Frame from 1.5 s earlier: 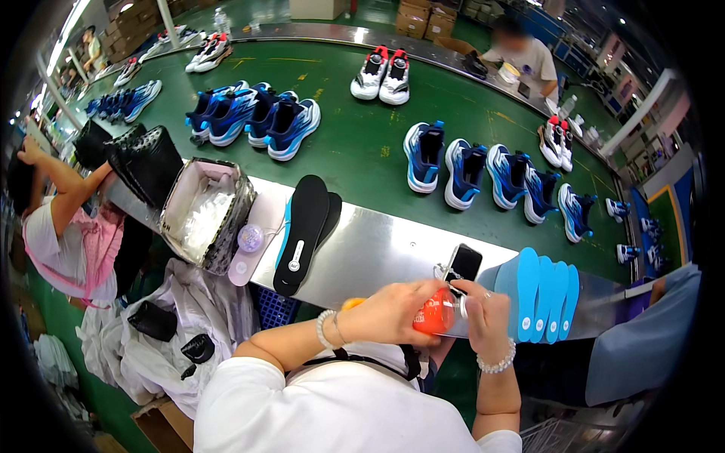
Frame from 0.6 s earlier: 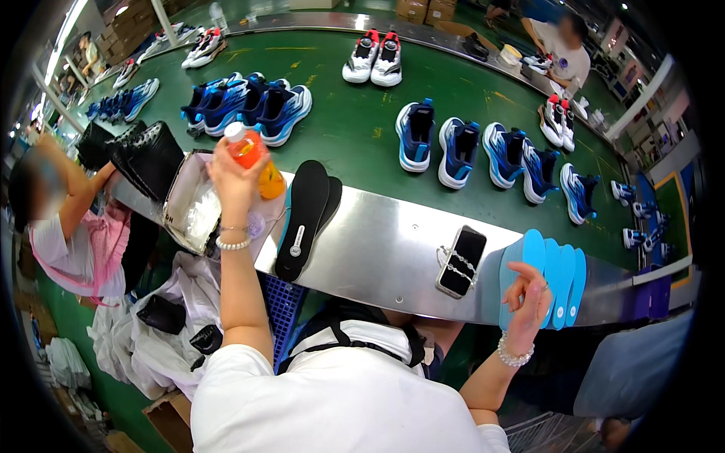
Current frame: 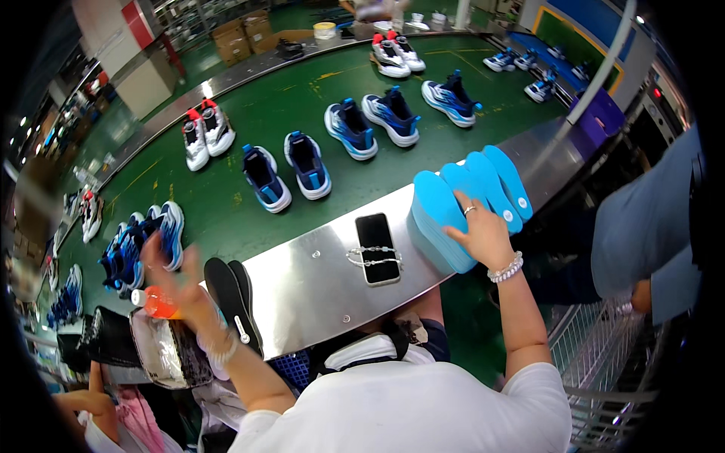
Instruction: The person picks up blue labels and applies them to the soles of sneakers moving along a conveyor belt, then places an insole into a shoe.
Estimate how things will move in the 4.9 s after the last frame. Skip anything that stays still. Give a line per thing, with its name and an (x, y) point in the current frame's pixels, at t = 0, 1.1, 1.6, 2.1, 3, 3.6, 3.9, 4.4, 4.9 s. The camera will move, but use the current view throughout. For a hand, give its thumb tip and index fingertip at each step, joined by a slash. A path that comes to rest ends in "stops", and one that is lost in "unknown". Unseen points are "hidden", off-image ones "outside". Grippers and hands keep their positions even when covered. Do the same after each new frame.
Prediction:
blue sneaker: (266, 178) (323, 184) (306, 168) (297, 174) (307, 188) (309, 188) (303, 187) stops
blue sneaker: (307, 164) (307, 164) (307, 164) (307, 164) (307, 164) (307, 164) (340, 171) (338, 183) (323, 170)
light blue insole: (439, 210) (329, 182) hidden hidden hidden hidden hidden hidden hidden
light blue insole: (464, 190) (464, 190) (464, 190) (464, 190) (464, 190) (483, 200) (448, 164) hidden hidden
left hand: (191, 248)/(155, 233) (314, 163)/(309, 167) (299, 178)/(302, 172) (293, 175)/(297, 168) (313, 197)/(307, 195) (301, 194)/(296, 192) (327, 159)/(314, 136) (317, 156)/(311, 160) (311, 163)/(305, 165)
right hand: (452, 229)/(464, 195) (348, 184)/(348, 180) (301, 175)/(308, 177) (292, 180)/(296, 180) (349, 220)/(351, 203) (483, 214)/(498, 179) (449, 170)/(454, 172) (328, 175)/(332, 173) (309, 179)/(311, 174)

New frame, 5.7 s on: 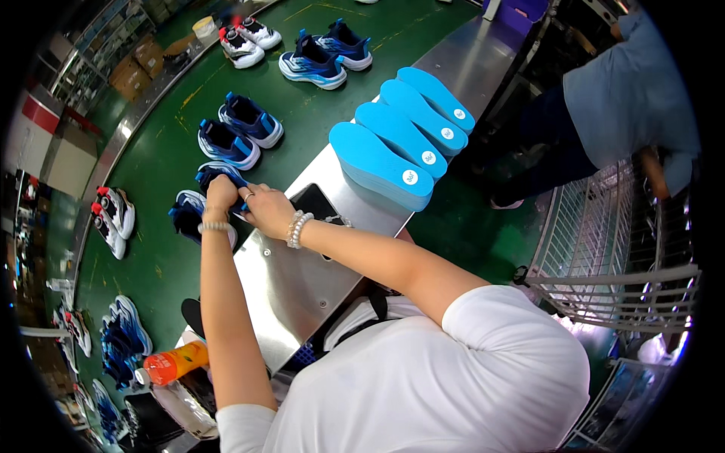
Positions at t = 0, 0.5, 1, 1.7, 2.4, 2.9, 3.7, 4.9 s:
blue sneaker: (227, 183) (223, 193) (225, 203) (206, 210) stops
blue sneaker: (228, 145) (228, 145) (228, 145) (223, 150) (270, 149) (268, 151) (267, 160) (247, 146)
blue sneaker: (252, 120) (252, 120) (252, 120) (246, 128) (290, 128) stops
light blue insole: (379, 159) (379, 159) (375, 155) (379, 157) (372, 157) (333, 129) (265, 144) hidden
left hand: (231, 184)/(229, 186) (231, 205)/(230, 207) (223, 211)/(219, 208) (234, 155)/(239, 130) (286, 139)/(277, 132) (263, 141)/(239, 132) (244, 140)/(241, 150) (238, 142)/(245, 140)
right hand: (246, 215)/(246, 196) (246, 213)/(248, 195) (401, 177)/(408, 154) (403, 158)/(409, 155) (385, 164)/(397, 142) (351, 146)/(354, 128) (267, 133)/(269, 132) (237, 153)/(243, 152)

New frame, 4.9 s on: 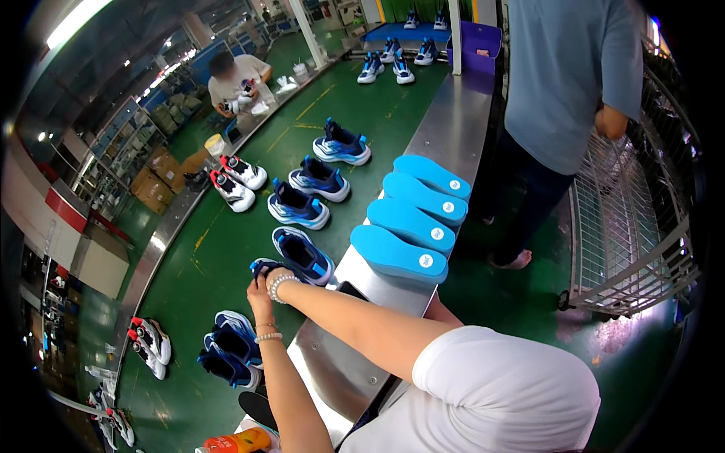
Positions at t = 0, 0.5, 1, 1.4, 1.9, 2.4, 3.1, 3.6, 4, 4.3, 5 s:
blue sneaker: (270, 274) (269, 283) (266, 283) (279, 289) (252, 318) stops
blue sneaker: (302, 255) (302, 255) (302, 255) (302, 255) (302, 255) (295, 278) (302, 278) (286, 290) (280, 278) (284, 278) (260, 289)
light blue insole: (410, 224) (410, 224) (410, 224) (410, 215) (413, 205) (321, 239) hidden hidden hidden hidden hidden
light blue insole: (398, 251) (398, 251) (398, 251) (398, 251) (398, 251) (398, 251) (398, 251) (398, 251) (398, 251) (398, 251) (389, 236)
left hand: (261, 273)/(267, 270) (281, 290)/(281, 291) (282, 294)/(279, 296) (299, 294)/(294, 297) (278, 281)/(275, 281) (276, 255)/(274, 262) (280, 260)/(276, 269) (274, 267)/(269, 272) (312, 274)/(314, 279) (305, 288)/(304, 288) (256, 291)/(257, 291)
right hand: (263, 280)/(268, 278) (304, 310)/(294, 299) (300, 309)/(295, 299) (414, 229)/(412, 199) (419, 217)/(412, 178) (298, 242)/(305, 249) (300, 262)/(299, 259) (286, 277)/(285, 272) (311, 296)/(306, 283) (315, 296)/(314, 287) (413, 259)/(401, 228)

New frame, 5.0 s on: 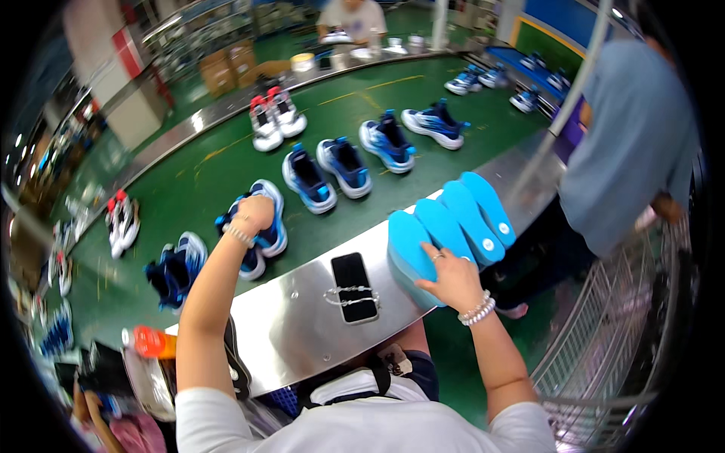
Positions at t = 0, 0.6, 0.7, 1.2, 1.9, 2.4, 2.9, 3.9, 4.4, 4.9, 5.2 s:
blue sneaker: (267, 217) (247, 228) stops
blue sneaker: (309, 181) (330, 187) (331, 199) (331, 205) (330, 208) (322, 202) (317, 190) (316, 196) (327, 205) (322, 210) (306, 218)
blue sneaker: (344, 168) (364, 183) (363, 183) (357, 187) (357, 187) (357, 187) (357, 187) (357, 187) (357, 187) (357, 187) (356, 198)
light blue insole: (415, 247) (441, 227) (438, 219) (355, 205) hidden hidden hidden hidden hidden hidden hidden
light blue insole: (443, 230) (443, 230) (443, 230) (443, 230) (443, 230) (443, 230) (443, 230) (443, 230) (464, 221) (478, 199) (417, 191)
left hand: (263, 216)/(263, 216) (347, 199)/(352, 193) (357, 209)/(357, 195) (322, 183)/(319, 181) (320, 191)/(319, 185) (316, 197)/(321, 188) (304, 191)/(303, 175) (314, 205)/(310, 201) (337, 220)/(330, 218) (326, 219)/(329, 217) (354, 171)/(343, 156)
right hand: (421, 279)/(429, 245) (447, 264)/(449, 246) (450, 257)/(452, 245) (377, 219)/(381, 213) (336, 198)/(338, 198) (319, 197)/(322, 197) (315, 206)/(319, 198) (335, 231)/(335, 226) (474, 237)/(489, 213) (485, 223)/(498, 192) (430, 193)/(427, 195)

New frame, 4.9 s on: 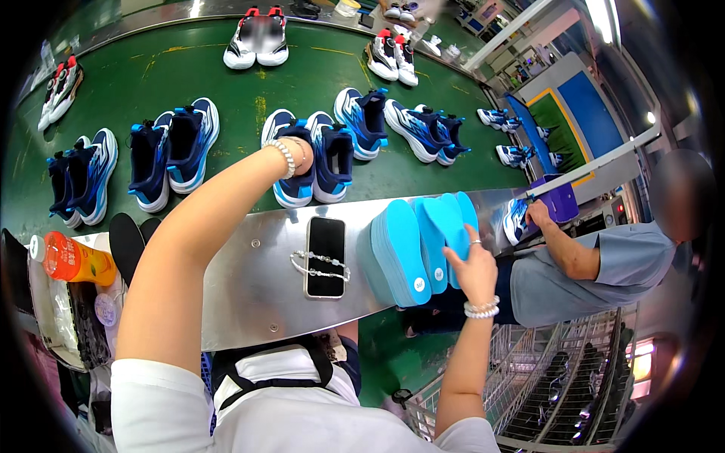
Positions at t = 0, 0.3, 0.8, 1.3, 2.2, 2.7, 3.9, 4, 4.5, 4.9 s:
blue sneaker: (288, 159) (268, 160) stops
blue sneaker: (330, 157) (331, 164) (330, 169) (335, 172) (326, 163) (319, 147) (267, 149) (274, 155) (258, 141) (258, 141)
blue sneaker: (361, 122) (361, 122) (361, 122) (361, 122) (361, 122) (361, 122) (361, 122) (361, 122) (343, 144) (337, 148)
light blue insole: (449, 226) (400, 190) (355, 160) (358, 168) hidden hidden hidden hidden hidden hidden
light blue insole: (407, 250) (407, 250) (407, 250) (407, 250) (407, 250) (407, 250) (400, 238) (402, 236) (406, 234) (415, 220)
left hand: (283, 169)/(286, 168) (342, 135)/(340, 114) (347, 137)/(334, 129) (351, 136)/(334, 133) (344, 128)/(327, 129) (347, 164)/(347, 157) (261, 160)/(258, 154) (302, 141)/(300, 129) (342, 158)/(340, 136) (337, 130)/(326, 114)
right hand: (447, 253)/(471, 231) (418, 201)/(410, 200) (363, 160)/(363, 159) (345, 166)/(345, 165) (330, 152)/(329, 150) (339, 196)/(340, 179) (387, 272)/(410, 241) (387, 270)/(411, 238) (392, 266)/(415, 237) (412, 264)/(424, 239)

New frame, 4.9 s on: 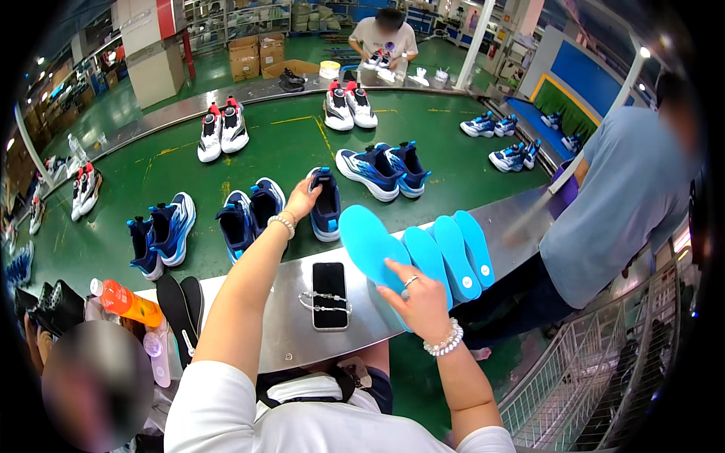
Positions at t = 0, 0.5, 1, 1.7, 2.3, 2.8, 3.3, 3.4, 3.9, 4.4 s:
blue sneaker: (324, 204) (316, 218) (316, 216) (319, 215) (296, 211) (279, 217) (264, 226) (265, 226) (269, 226) (262, 224)
blue sneaker: (368, 173) (368, 173) (368, 173) (368, 173) (368, 173) (368, 173) (368, 173) (368, 173) (368, 173) (318, 189)
light blue insole: (376, 249) (306, 220) hidden hidden hidden hidden hidden hidden hidden hidden
light blue insole: (427, 260) (427, 260) (427, 260) (427, 260) (427, 260) (427, 260) (416, 260) (413, 260) stops
left hand: (324, 188)/(315, 176) (318, 204)/(318, 200) (315, 201)/(317, 198) (311, 204)/(315, 193) (311, 218)/(310, 217) (278, 228)/(278, 230) (261, 237)/(256, 234) (263, 240)/(257, 237) (268, 232)/(262, 230) (330, 205)/(324, 203)
right hand: (386, 290)/(396, 264) (357, 236)/(361, 224) (324, 204)/(329, 202) (319, 210)/(325, 206) (307, 246)/(307, 233) (275, 263)/(283, 241) (404, 281)/(420, 264) (404, 285)/(419, 269) (405, 287)/(423, 267) (407, 290)/(424, 257)

